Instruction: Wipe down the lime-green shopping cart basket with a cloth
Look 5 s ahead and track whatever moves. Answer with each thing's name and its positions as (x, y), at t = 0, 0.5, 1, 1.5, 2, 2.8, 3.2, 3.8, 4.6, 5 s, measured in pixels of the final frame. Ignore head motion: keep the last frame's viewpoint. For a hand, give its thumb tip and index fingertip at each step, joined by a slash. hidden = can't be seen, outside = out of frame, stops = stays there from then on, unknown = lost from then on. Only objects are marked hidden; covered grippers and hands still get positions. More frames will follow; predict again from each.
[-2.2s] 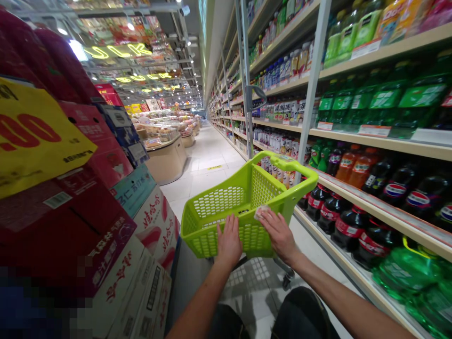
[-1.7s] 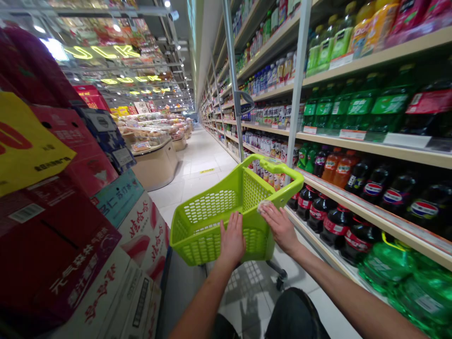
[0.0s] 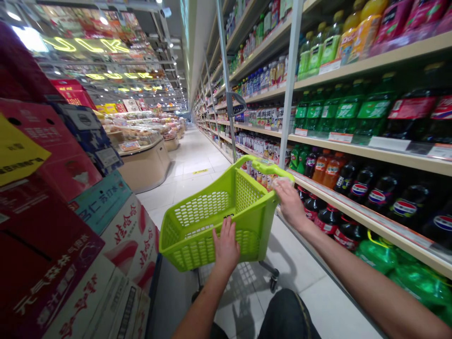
lime-green shopping cart: (224, 213) (224, 213) (225, 211) (226, 210) (228, 211) (229, 212) (232, 212) (233, 213) stops
small whitish cloth: (278, 185) (248, 208) (235, 215) (222, 223) (216, 228) (198, 238) (185, 244) (221, 231) (183, 246) (199, 239)
left hand: (233, 242)/(235, 223) (223, 249)/(225, 229) (216, 251)/(215, 229) (209, 254)/(209, 232) (215, 241)/(211, 221) (194, 245)/(200, 229) (179, 257)/(188, 239) (222, 236)/(219, 229) (178, 257)/(188, 239) (189, 253)/(199, 239)
right hand: (279, 198)/(268, 187) (259, 212)/(247, 207) (245, 220)/(233, 215) (231, 225)/(220, 222) (226, 231)/(213, 216) (241, 224)/(236, 214) (244, 226)/(239, 216) (242, 228)/(238, 219) (241, 232)/(236, 222) (242, 233)/(235, 223)

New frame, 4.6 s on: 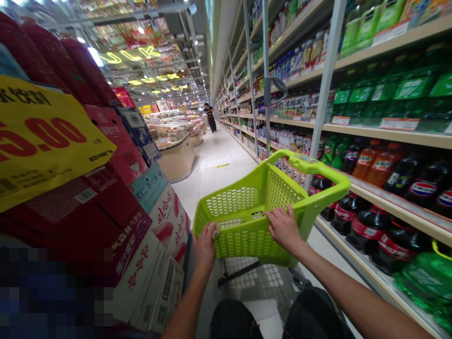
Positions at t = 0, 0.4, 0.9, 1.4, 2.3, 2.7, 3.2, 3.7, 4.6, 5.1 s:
lime-green shopping cart: (262, 207) (262, 207) (260, 207) (259, 206) (262, 206) (263, 206) (262, 204) (262, 202) (260, 196) (256, 198)
small whitish cloth: (214, 230) (229, 225) (235, 224) (227, 226) (238, 222) (234, 223) (253, 218) (250, 220) (221, 231) (240, 236)
left hand: (210, 238)/(218, 224) (220, 236)/(228, 225) (228, 233)/(236, 222) (222, 236)/(228, 223) (231, 233)/(239, 221) (232, 231)/(236, 218) (250, 225)/(255, 214) (248, 228)/(254, 218) (221, 233)/(225, 226) (243, 236)/(245, 229)
right hand: (270, 223)/(264, 213) (271, 224)/(264, 213) (269, 225)/(263, 212) (269, 224)/(263, 211) (272, 223)/(264, 209) (272, 222)/(265, 208) (282, 216)/(275, 203) (283, 215)/(277, 203) (269, 219)/(262, 201) (272, 236)/(260, 219)

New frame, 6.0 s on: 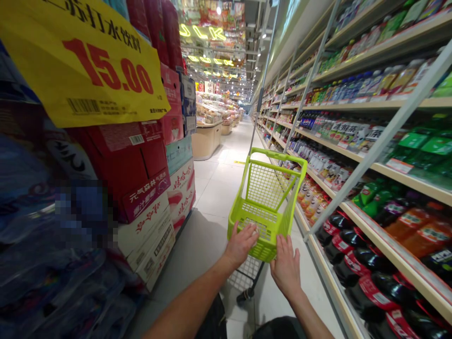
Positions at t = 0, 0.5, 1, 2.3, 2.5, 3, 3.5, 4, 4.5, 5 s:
small whitish cloth: (251, 230) (253, 231) (258, 238) (236, 234) (241, 259) (256, 246) (272, 255) (245, 235) (238, 248) (267, 271)
left hand: (250, 237)/(255, 231) (251, 239)/(257, 234) (257, 238)/(261, 232) (222, 257)/(226, 245) (223, 265)/(228, 254) (244, 272)/(250, 261) (241, 265)/(246, 252) (224, 261)/(226, 242) (224, 260)/(227, 241) (239, 269)/(243, 248)
right hand: (279, 259)/(277, 237) (279, 256)/(277, 234) (281, 258)/(278, 233) (239, 245)/(230, 235) (241, 260)/(233, 251) (255, 262)/(248, 253) (274, 271)/(265, 258) (246, 256)/(239, 246) (238, 256)/(231, 248) (268, 273)/(258, 262)

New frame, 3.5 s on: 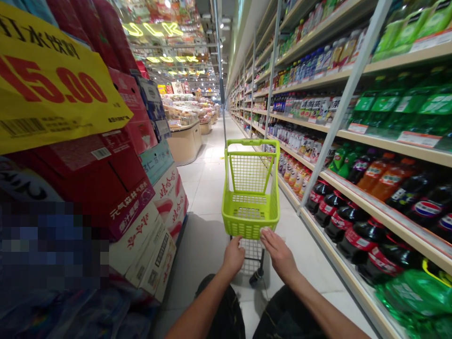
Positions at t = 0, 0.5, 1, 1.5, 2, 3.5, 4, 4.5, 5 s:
small whitish cloth: (265, 233) (238, 222) (234, 236) (264, 248) (273, 229) (284, 218) (281, 219) (303, 211) (299, 223)
left hand: (239, 250)/(242, 238) (223, 251)/(222, 235) (223, 251)/(223, 233) (238, 254)/(239, 235) (245, 255)/(246, 235) (236, 235)/(240, 218) (241, 228)/(243, 221) (269, 234)/(273, 227) (248, 211)/(255, 198)
right hand: (269, 246)/(259, 237) (242, 241)/(234, 234) (235, 243)/(227, 238) (264, 250)/(254, 243) (278, 246)/(268, 235) (284, 229)/(274, 216) (286, 229)/(278, 218) (309, 221)/(298, 211) (306, 238)/(294, 222)

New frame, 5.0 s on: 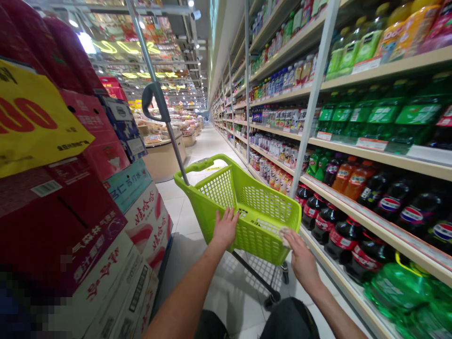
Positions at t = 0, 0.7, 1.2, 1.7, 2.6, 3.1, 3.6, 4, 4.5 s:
lime-green shopping cart: (242, 208) (233, 211) stops
small whitish cloth: (285, 235) (273, 222) (259, 220) (240, 219) (227, 217) (249, 219) (266, 219) (264, 232) (291, 214)
left hand: (233, 228)/(240, 213) (226, 231)/(229, 214) (228, 232)/(231, 214) (222, 232)/(224, 214) (200, 229)/(197, 211) (227, 235)/(228, 216) (244, 241)/(245, 219) (263, 233)/(258, 225) (247, 227)/(249, 219)
right hand: (293, 251)/(280, 234) (279, 234)/(273, 220) (271, 231)/(261, 218) (251, 229)/(241, 217) (232, 227)/(223, 215) (264, 229)/(254, 217) (279, 231)/(269, 216) (272, 229)/(264, 217) (301, 227)/(294, 211)

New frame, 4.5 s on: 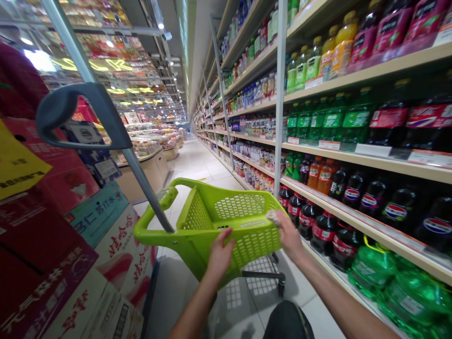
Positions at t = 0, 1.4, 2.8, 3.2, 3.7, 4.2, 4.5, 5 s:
small whitish cloth: (273, 218) (152, 221) (174, 247) (196, 260) (228, 233) (245, 246) (249, 262) (254, 243)
left hand: (231, 238)/(233, 230) (149, 260)/(155, 230) (167, 270)/(170, 258) (177, 273)/(179, 257) (213, 262)/(220, 244) (248, 254)/(247, 252) (251, 261)/(252, 263) (232, 247)/(233, 228)
right hand: (283, 229)/(275, 215) (157, 229)/(138, 229) (184, 262)/(169, 259) (203, 272)/(193, 268) (238, 252)/(226, 246) (254, 246)/(249, 230) (253, 271)/(245, 252) (261, 253)/(250, 250)

